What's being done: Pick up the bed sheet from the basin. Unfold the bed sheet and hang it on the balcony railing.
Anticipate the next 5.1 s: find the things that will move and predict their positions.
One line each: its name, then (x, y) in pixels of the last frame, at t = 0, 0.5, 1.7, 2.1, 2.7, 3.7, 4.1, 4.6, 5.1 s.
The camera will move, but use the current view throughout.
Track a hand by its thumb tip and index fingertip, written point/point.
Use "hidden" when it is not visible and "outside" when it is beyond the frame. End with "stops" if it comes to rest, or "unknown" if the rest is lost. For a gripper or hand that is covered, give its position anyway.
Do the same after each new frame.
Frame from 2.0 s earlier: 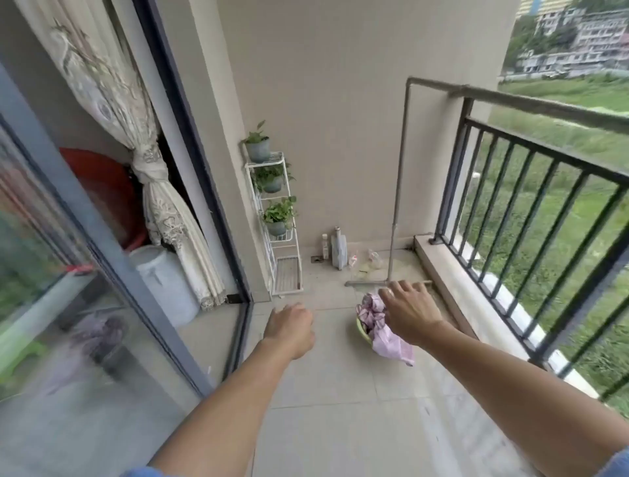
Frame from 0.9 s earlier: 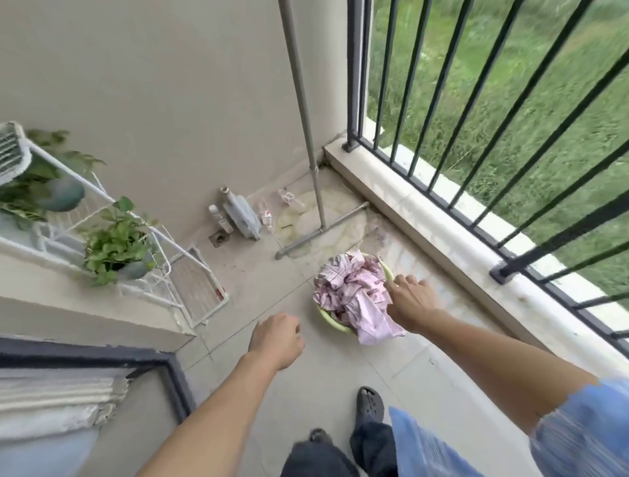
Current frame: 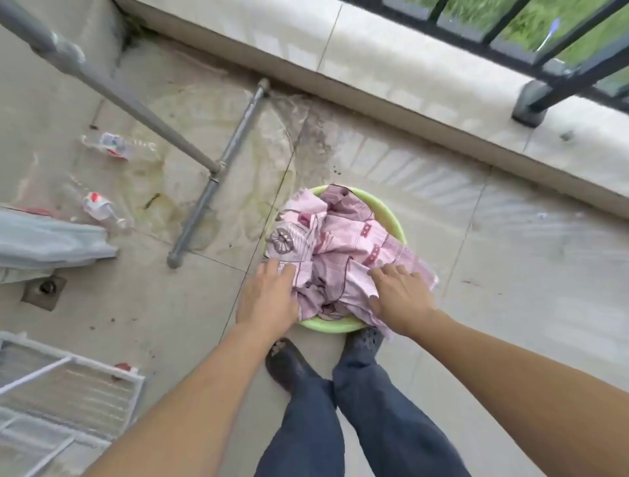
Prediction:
pink patterned bed sheet: (338, 259) (341, 259) (306, 302) hidden hidden hidden hidden hidden hidden
left hand: (294, 291)/(292, 266) (277, 248)/(287, 246) unknown

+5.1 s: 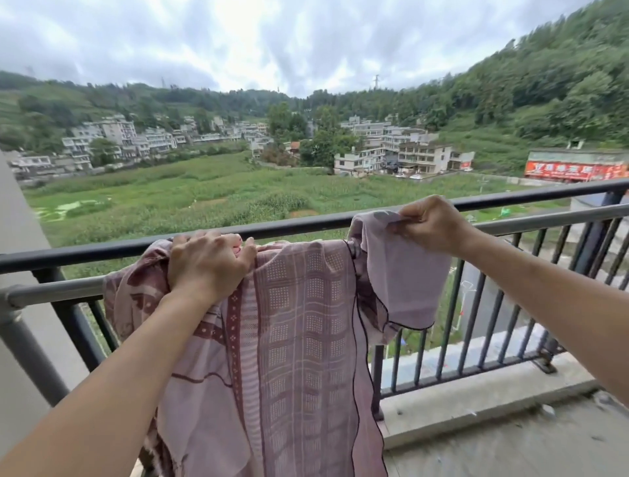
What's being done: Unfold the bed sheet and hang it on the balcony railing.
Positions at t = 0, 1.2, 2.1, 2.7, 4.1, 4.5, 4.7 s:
pink patterned bed sheet: (277, 349) (256, 378) (239, 357) (307, 358) (278, 388) (312, 375) (326, 363)
left hand: (252, 239)/(240, 249) (201, 264)/(177, 239) (206, 211)/(196, 208) (169, 246)/(146, 285) (159, 283)/(115, 266) (195, 228)/(188, 242) (189, 232)/(175, 239)
right hand: (391, 227)/(398, 236) (302, 284)/(319, 257) (300, 240)/(300, 247) (326, 221)/(332, 227) (351, 262)/(371, 232) (412, 190)/(413, 193) (478, 190)/(479, 197)

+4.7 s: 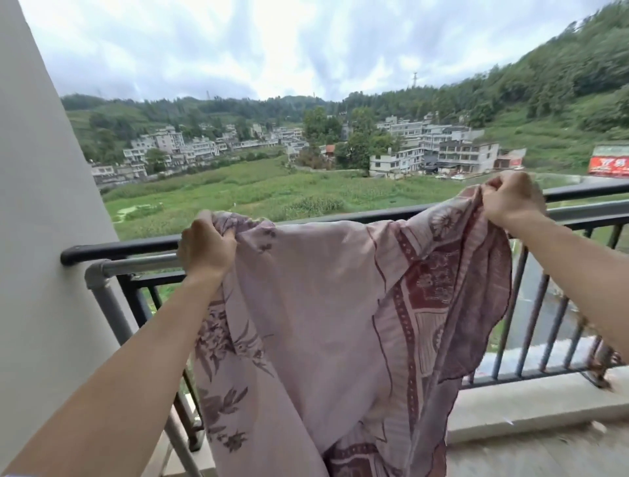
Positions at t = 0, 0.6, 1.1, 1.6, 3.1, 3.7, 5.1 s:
pink patterned bed sheet: (339, 334) (366, 342) (400, 337) (382, 326) (390, 328) (316, 330) (258, 362)
left hand: (230, 222)/(220, 228) (342, 252)/(334, 236) (388, 245)/(371, 225) (463, 232)/(448, 214) (181, 218)/(189, 214) (141, 204)/(143, 220) (97, 287)/(88, 276)
right hand: (486, 185)/(488, 192) (487, 241)/(482, 253) (491, 186)/(486, 196) (541, 230)/(541, 236) (433, 223)/(428, 223) (281, 238)/(296, 249) (304, 219)/(314, 223)

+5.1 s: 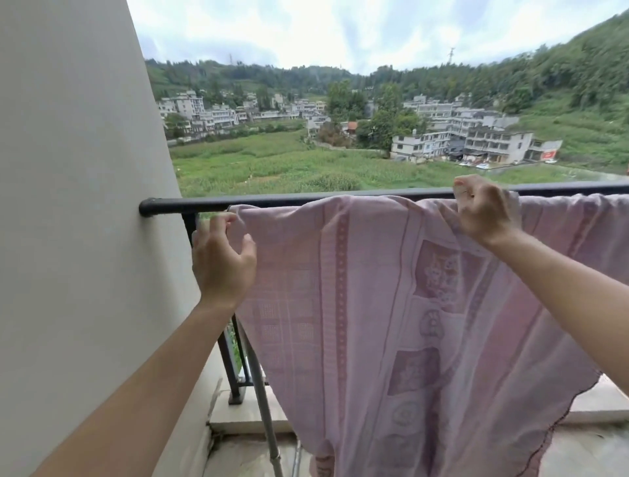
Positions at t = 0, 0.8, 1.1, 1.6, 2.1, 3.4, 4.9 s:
pink patterned bed sheet: (408, 325) (446, 308) (462, 303) (471, 299) (456, 309) (419, 306) (434, 304)
left hand: (245, 234)/(234, 221) (386, 194)/(383, 195) (515, 208)/(498, 202) (426, 168)/(426, 173) (330, 202)/(318, 212) (298, 204)/(295, 216) (461, 207)/(446, 204)
right hand: (453, 182)/(453, 189) (564, 191)/(550, 190) (579, 194)/(562, 196) (582, 194)/(563, 196) (426, 212)/(426, 196) (509, 173)/(505, 173) (532, 199)/(525, 202)

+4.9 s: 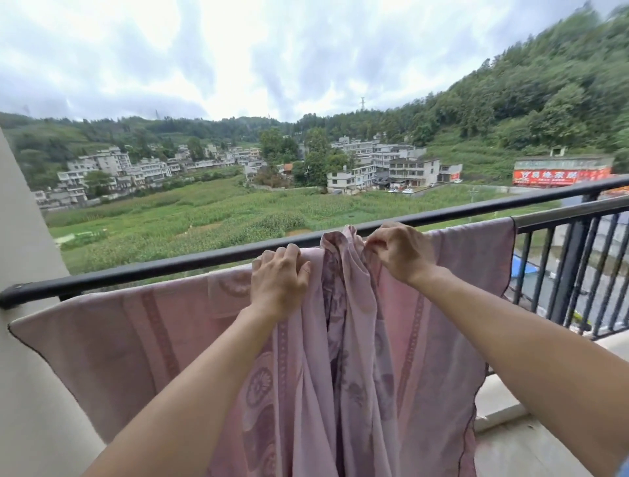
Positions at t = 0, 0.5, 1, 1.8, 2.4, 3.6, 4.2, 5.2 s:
pink patterned bed sheet: (300, 359) (319, 354) (337, 345) (337, 352) (346, 363) (298, 392) (273, 410) (253, 411)
left hand: (309, 261)/(300, 258) (303, 261)/(301, 255) (301, 266)/(300, 250) (308, 266)/(297, 243) (271, 281)/(264, 257) (76, 328)/(54, 331) (131, 461)/outside (59, 327)/(47, 338)
right hand: (369, 244)/(367, 246) (461, 211)/(464, 215) (438, 225)/(431, 225) (407, 224)/(412, 224) (479, 209)/(484, 217) (250, 281)/(254, 265) (215, 281)/(226, 262) (210, 278)/(220, 268)

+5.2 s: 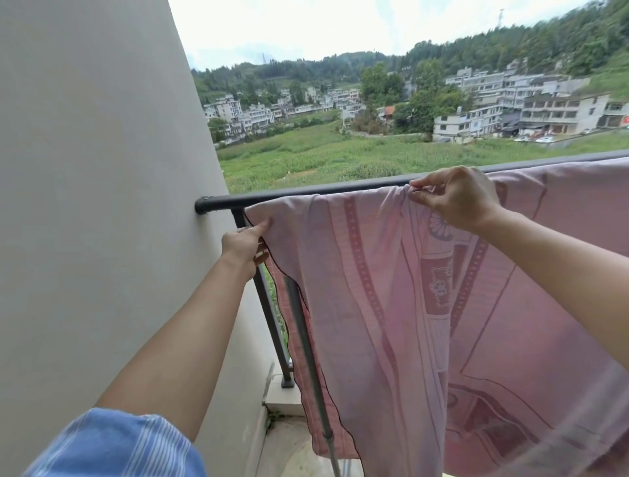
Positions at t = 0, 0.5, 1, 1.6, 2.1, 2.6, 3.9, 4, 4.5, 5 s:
pink patterned bed sheet: (442, 320) (443, 326) (461, 317) (502, 303) (535, 314) (589, 306) (565, 287) (566, 287) outside outside
left hand: (275, 220)/(267, 227) (247, 227)/(247, 227) (363, 192)/(354, 179) (416, 195)/(413, 178) (503, 194)/(475, 173) (617, 180)/(583, 162) (586, 191)/(570, 160) (590, 191)/(575, 158) outside outside
right hand: (407, 189)/(411, 181) (416, 193)/(417, 183) (515, 181)/(531, 167) (558, 225)/(558, 222) outside outside outside outside outside outside

